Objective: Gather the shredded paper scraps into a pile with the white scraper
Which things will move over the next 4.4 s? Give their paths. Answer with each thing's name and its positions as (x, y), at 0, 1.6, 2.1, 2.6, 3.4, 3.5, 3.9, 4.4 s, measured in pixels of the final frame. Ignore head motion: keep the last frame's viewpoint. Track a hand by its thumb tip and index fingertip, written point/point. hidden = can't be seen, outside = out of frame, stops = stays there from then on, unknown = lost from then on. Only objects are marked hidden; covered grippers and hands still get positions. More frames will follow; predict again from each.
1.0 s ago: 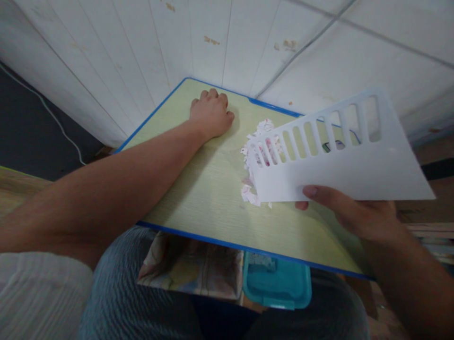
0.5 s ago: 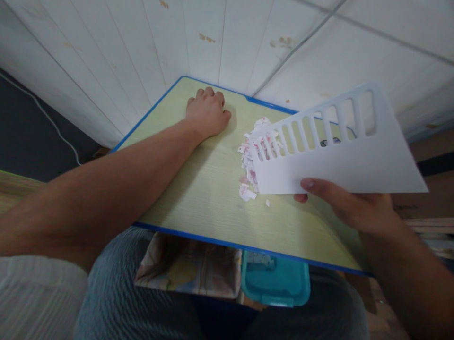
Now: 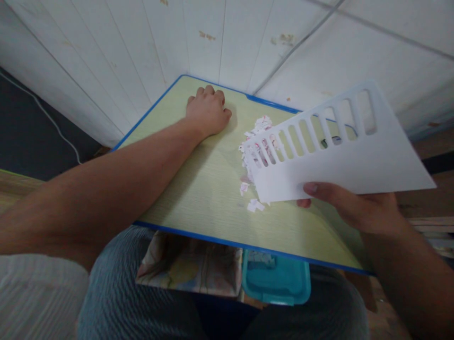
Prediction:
white slotted plastic scraper: (333, 152) (330, 144) (319, 156) (325, 146) (318, 144) (319, 144) (311, 156) hidden
right hand: (298, 185)/(307, 202) (298, 180)/(309, 198) (291, 186)/(305, 204) (293, 178)/(307, 194) (287, 178)/(299, 196) (287, 178)/(300, 195) (284, 188)/(298, 205) unknown

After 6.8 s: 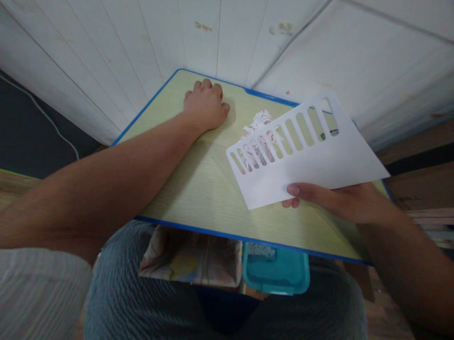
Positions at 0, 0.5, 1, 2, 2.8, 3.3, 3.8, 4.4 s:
white slotted plastic scraper: (302, 159) (298, 172) (325, 135) (292, 166) (264, 156) (259, 176) (333, 130) (283, 162)
pile of shredded paper scraps: (258, 148) (258, 147) (256, 148) (257, 151) (250, 139) (244, 151) (257, 149) (257, 146)
right hand: (280, 191)/(294, 206) (291, 205)/(302, 215) (298, 168)/(306, 186) (275, 200)/(293, 216) (248, 188)/(268, 211) (248, 207)/(264, 217) (310, 160)/(320, 166) (272, 188)/(285, 199)

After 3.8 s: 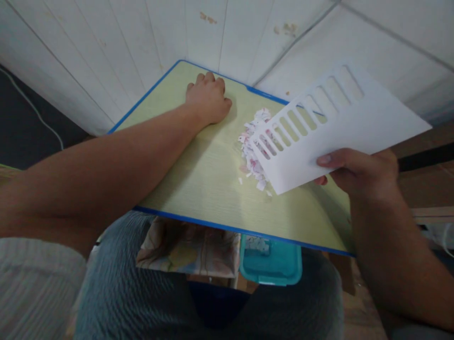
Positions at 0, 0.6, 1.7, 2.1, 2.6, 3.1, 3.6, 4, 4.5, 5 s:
white slotted plastic scraper: (331, 130) (283, 158) (269, 169) (264, 173) (284, 153) (316, 167) (313, 158) (307, 162) (307, 169) (317, 178)
pile of shredded paper scraps: (258, 145) (259, 142) (256, 143) (260, 140) (260, 132) (257, 143) stops
left hand: (227, 101)/(224, 94) (225, 100)/(223, 95) (226, 101)/(223, 94) (227, 103)/(224, 91) (220, 100)/(217, 95) (200, 119)/(198, 125) (198, 122)/(194, 129) stops
right hand: (308, 157)/(317, 164) (271, 183)/(283, 194) (258, 189)/(276, 207) (255, 190)/(268, 207) (276, 170)/(278, 170) (310, 169)/(311, 169) (300, 160)/(294, 166) (290, 169)/(288, 170) (294, 175)/(288, 180) (302, 181)/(298, 188)

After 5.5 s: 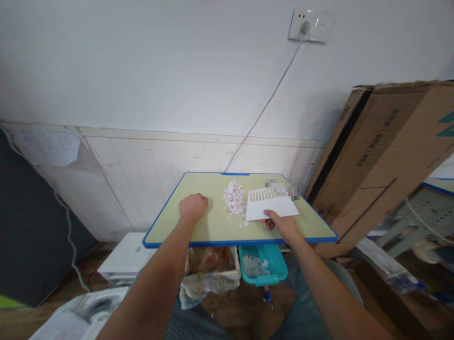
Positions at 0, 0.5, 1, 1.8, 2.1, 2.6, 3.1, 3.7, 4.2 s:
right hand: (263, 211)/(266, 216) (266, 212)/(267, 216) (267, 212)/(269, 217) (267, 215)/(269, 215) (269, 214)/(270, 212) (271, 212)/(272, 209) (266, 208)/(269, 212) (270, 212)/(272, 210) (270, 213)/(273, 210)

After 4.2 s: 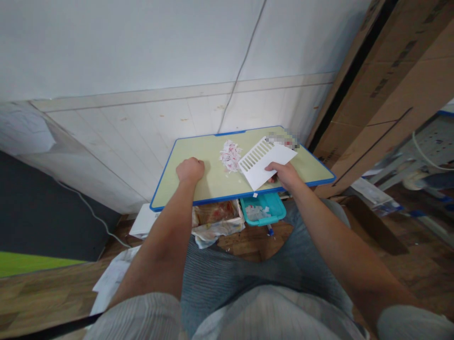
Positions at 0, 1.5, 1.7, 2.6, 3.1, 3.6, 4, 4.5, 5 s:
white slotted plastic scraper: (265, 161) (254, 167) (248, 168) (263, 160) (262, 163) (271, 155) (271, 154) (270, 155) (266, 159)
right hand: (265, 167)/(268, 163) (248, 177)/(251, 181) (244, 177)/(247, 180) (258, 169)/(261, 172) (261, 169)/(264, 168) (266, 162)/(268, 159) (263, 162)/(265, 165) (262, 162)/(264, 166) (259, 166)/(264, 168)

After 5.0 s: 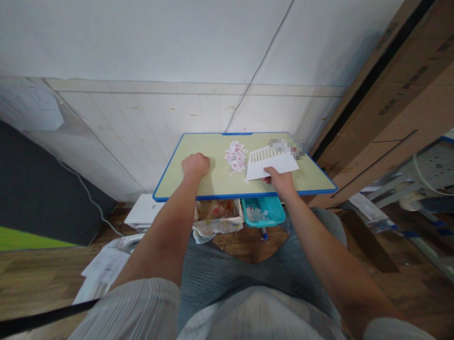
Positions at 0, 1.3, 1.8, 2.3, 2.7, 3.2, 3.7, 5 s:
white slotted plastic scraper: (271, 162) (275, 157) (262, 152) (264, 156) (268, 155) (268, 155) (267, 159) (259, 156)
right hand: (264, 169)/(268, 171) (264, 163)/(266, 164) (253, 161)/(254, 161) (256, 166)/(257, 169) (260, 165)/(260, 167) (258, 163)/(260, 166) (260, 166)/(260, 169) (251, 166)/(254, 170)

